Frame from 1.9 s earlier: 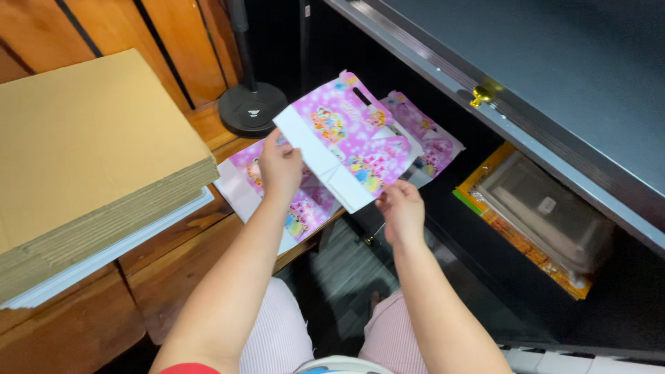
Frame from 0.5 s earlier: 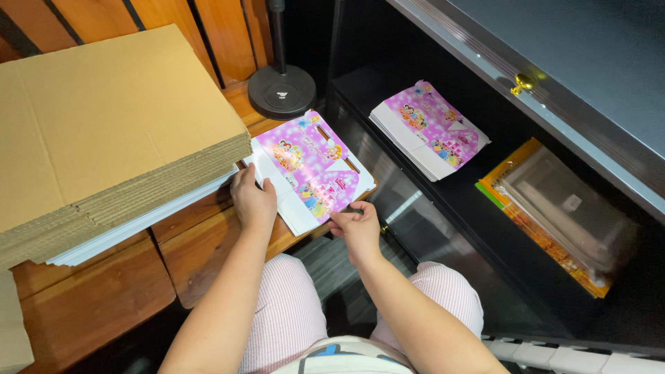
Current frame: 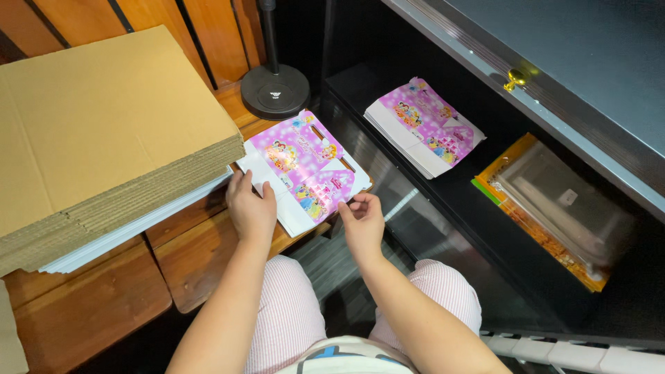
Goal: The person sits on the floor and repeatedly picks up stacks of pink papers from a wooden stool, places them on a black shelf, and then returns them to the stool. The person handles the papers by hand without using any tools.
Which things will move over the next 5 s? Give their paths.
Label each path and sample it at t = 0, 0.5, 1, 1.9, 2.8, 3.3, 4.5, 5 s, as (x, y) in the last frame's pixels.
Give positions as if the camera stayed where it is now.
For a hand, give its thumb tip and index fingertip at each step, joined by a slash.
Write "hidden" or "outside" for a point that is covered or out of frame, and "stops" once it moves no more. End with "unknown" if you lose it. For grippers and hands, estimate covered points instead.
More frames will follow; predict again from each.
pink princess-print flat paper box: (425, 127) (425, 127) (425, 127) (425, 127) (432, 124) (434, 128) (311, 162) (307, 173)
left hand: (266, 186)/(249, 172) (304, 186)/(295, 171) (303, 185)/(295, 171) (330, 166)/(320, 152) (385, 127)/(370, 110) (389, 130)/(368, 118) (276, 175)/(252, 152) (270, 191)/(250, 170)
right hand: (340, 204)/(355, 199) (332, 204)/(336, 198) (333, 203)/(337, 199) (371, 171)/(372, 171) (445, 158)/(464, 159) (465, 163)/(471, 164) (338, 199)/(350, 194) (340, 206)/(342, 209)

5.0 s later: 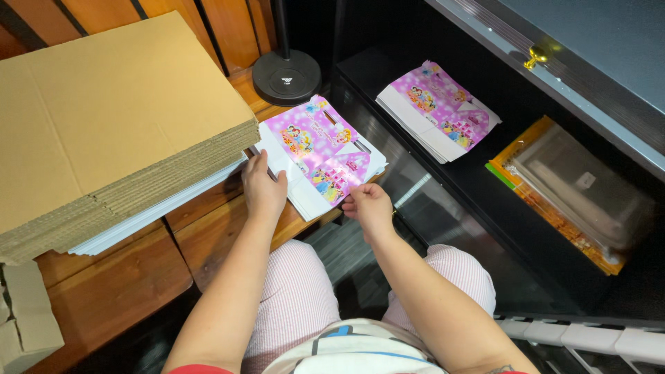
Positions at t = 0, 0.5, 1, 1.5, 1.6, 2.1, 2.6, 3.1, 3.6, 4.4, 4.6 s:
pink princess-print flat paper box: (439, 110) (439, 110) (439, 110) (439, 110) (439, 110) (439, 110) (439, 110) (440, 106) (441, 105) (436, 128) (437, 128)
left hand: (283, 174)/(263, 153) (282, 175)/(262, 156) (281, 176)/(269, 160) (281, 175)/(275, 158) (279, 174)/(276, 161) (278, 175)/(274, 164) (366, 118)/(368, 114) (385, 110)/(377, 86) (389, 110)/(380, 96) (382, 120)/(375, 110) (383, 119)/(377, 108)
right hand: (353, 188)/(355, 191) (352, 189)/(354, 196) (329, 202)/(333, 195) (331, 199)/(333, 198) (331, 200)/(332, 198) (330, 210)/(332, 194) (450, 150)/(465, 145) (459, 148)/(475, 150) (460, 146)/(472, 147) (470, 162)/(477, 160) (470, 162)/(478, 159)

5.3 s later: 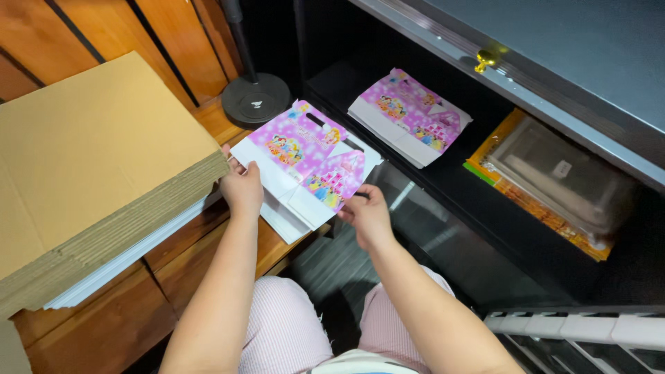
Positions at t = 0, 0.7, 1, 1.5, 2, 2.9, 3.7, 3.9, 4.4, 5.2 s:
pink princess-print flat paper box: (306, 164) (292, 176) (291, 177) (290, 177) (291, 177) (283, 168) stops
left hand: (255, 163)/(236, 152) (262, 182)/(230, 162) (263, 186)/(228, 163) (261, 186)/(227, 163) (261, 186)/(263, 171) (263, 185)/(260, 172) (328, 126)/(324, 113) (347, 117)/(346, 105) (353, 122)/(350, 113) (355, 123)/(345, 118)
right hand: (344, 199)/(356, 188) (323, 213)/(333, 205) (321, 212)/(333, 207) (319, 212)/(333, 209) (318, 215)/(326, 215) (316, 216)/(322, 221) (414, 151)/(421, 153) (435, 146)/(445, 147) (434, 141)/(450, 145) (439, 152)/(449, 152)

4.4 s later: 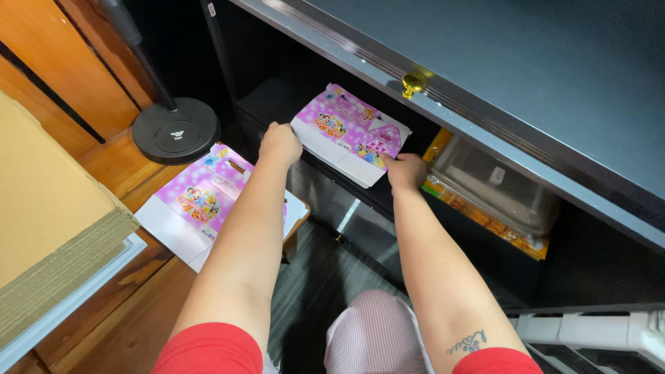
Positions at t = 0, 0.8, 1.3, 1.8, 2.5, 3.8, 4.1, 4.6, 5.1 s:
pink princess-print flat paper box: (349, 133) (350, 146) (330, 156) (266, 175) (232, 214) (234, 213) (236, 213) (237, 210) (232, 203)
left hand: (295, 147)/(291, 136) (297, 149)/(285, 143) (264, 158)/(253, 145) (211, 189)/(172, 176) (187, 231)/(150, 215) (194, 233)/(163, 216) (202, 233)/(170, 215) (207, 234)/(182, 220) (209, 235)/(186, 220)
right hand: (382, 157)/(398, 159) (387, 171)/(397, 169) (376, 184)/(382, 179) (320, 210)/(327, 205) (260, 254)/(276, 245) (265, 254)/(274, 256) (269, 249)/(276, 252) (269, 249)/(277, 253) (280, 242)/(286, 245)

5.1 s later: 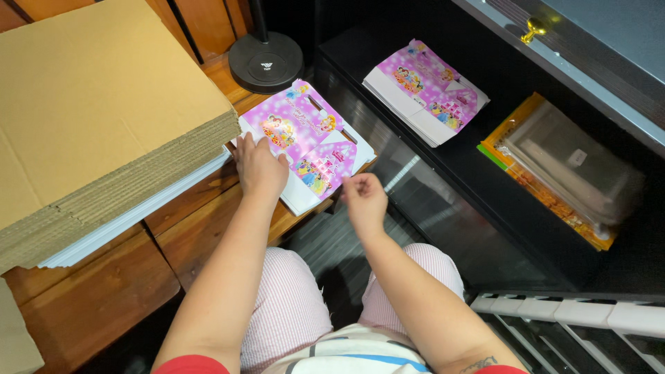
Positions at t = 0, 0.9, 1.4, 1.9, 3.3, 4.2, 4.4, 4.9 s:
pink princess-print flat paper box: (426, 92) (426, 92) (426, 92) (426, 90) (422, 104) (405, 103) (376, 100) (321, 120)
left hand: (283, 159)/(266, 142) (382, 102)/(381, 103) (390, 94)/(389, 98) (372, 106)/(379, 95) (358, 89)/(353, 86) (342, 87)/(336, 75) (307, 88)/(287, 78) (275, 138)/(249, 128)
right hand: (346, 178)/(350, 182) (415, 144)/(423, 124) (418, 135)/(420, 122) (424, 143)/(417, 126) (442, 142)/(455, 140) (439, 141)/(441, 137) (417, 144)/(424, 138) (356, 164)/(359, 156)

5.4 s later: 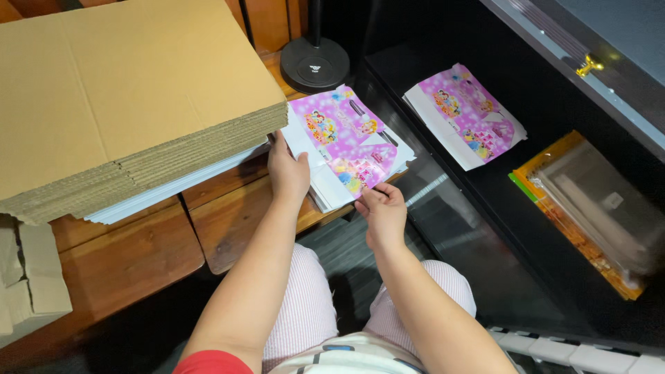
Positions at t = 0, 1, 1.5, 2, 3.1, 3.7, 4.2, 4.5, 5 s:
pink princess-print flat paper box: (345, 143) (341, 147) (340, 147) (338, 148) (340, 148) (331, 147) stops
left hand: (304, 153)/(276, 131) (302, 159)/(283, 136) (302, 160)/(285, 139) (302, 161)/(302, 153) (306, 158)/(307, 159) (367, 132)/(369, 130) (416, 121)/(415, 121) (431, 121)/(430, 118) (422, 107)/(401, 90)
right hand: (367, 190)/(377, 186) (361, 191)/(369, 192) (360, 193)/(368, 195) (359, 197)/(363, 192) (361, 199)/(361, 196) (432, 177)/(433, 174) (483, 176)/(488, 174) (481, 176)/(487, 175) (481, 164)/(493, 164)

